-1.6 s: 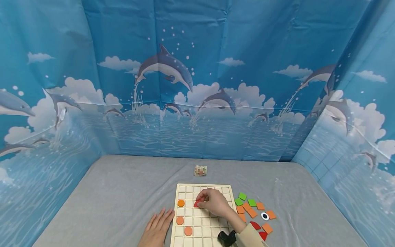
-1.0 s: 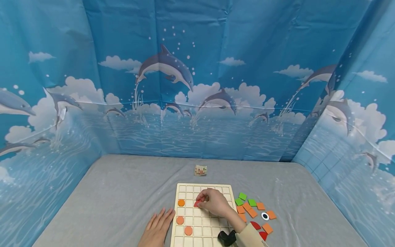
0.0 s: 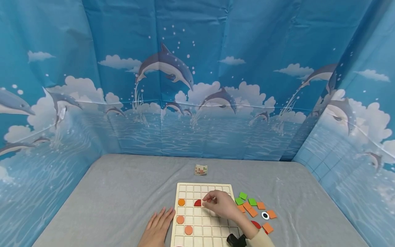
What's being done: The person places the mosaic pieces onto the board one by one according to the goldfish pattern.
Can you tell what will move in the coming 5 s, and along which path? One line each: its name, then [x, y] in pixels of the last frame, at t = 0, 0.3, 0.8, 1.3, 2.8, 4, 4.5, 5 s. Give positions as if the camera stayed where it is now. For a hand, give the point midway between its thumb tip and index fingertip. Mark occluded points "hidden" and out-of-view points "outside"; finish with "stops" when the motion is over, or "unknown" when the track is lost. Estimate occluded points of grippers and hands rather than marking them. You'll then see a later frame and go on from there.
orange square tile: hidden hidden hidden hidden [246, 220] [235, 213] [219, 212] [205, 212]
right hand: [209, 203] [217, 205] [233, 207] [243, 214] [250, 220] [239, 212] [224, 211] [211, 210]

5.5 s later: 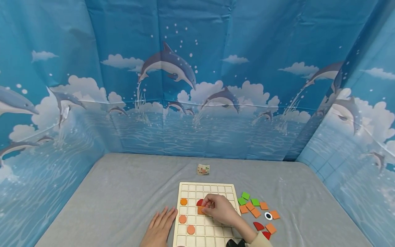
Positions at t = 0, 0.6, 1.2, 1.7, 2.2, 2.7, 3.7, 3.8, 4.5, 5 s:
right hand: [208, 209] [207, 209] [208, 209] [208, 209] [208, 210] [213, 209] [240, 207] [242, 208] [248, 211] [248, 213]

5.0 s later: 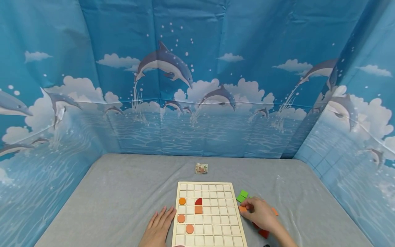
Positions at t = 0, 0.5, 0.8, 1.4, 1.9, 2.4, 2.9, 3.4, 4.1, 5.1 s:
orange square tile: [243, 209] [242, 210] [243, 211] [244, 212] [243, 211] [231, 209] [220, 207] [209, 208] [207, 210] [207, 210]
right hand: [246, 211] [246, 212] [247, 212] [248, 213] [246, 211] [238, 209] [225, 205] [215, 206] [213, 209] [213, 209]

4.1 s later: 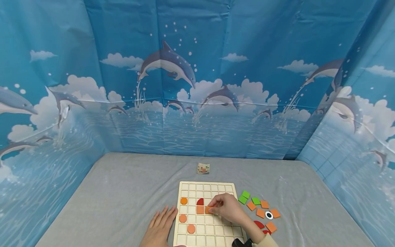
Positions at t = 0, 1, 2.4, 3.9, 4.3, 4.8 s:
right hand: [214, 210] [215, 210] [243, 207] [257, 209] [254, 213] [253, 213]

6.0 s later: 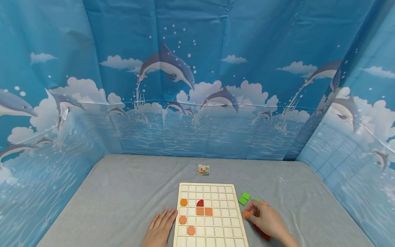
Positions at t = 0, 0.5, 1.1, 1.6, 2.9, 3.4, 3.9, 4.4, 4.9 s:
orange square tile: [246, 215] [239, 210] [224, 213] [220, 213] [217, 212] stops
right hand: [252, 214] [243, 208] [230, 212] [226, 212] [223, 211] [222, 210] [222, 211] [222, 212] [225, 216]

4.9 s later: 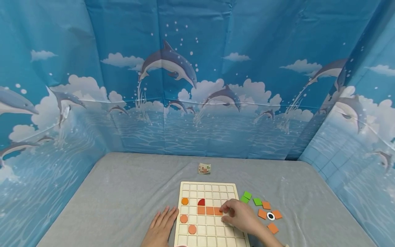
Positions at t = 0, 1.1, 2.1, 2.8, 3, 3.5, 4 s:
right hand: [226, 216] [263, 210] [273, 217] [273, 218] [273, 219] [273, 218] [272, 214]

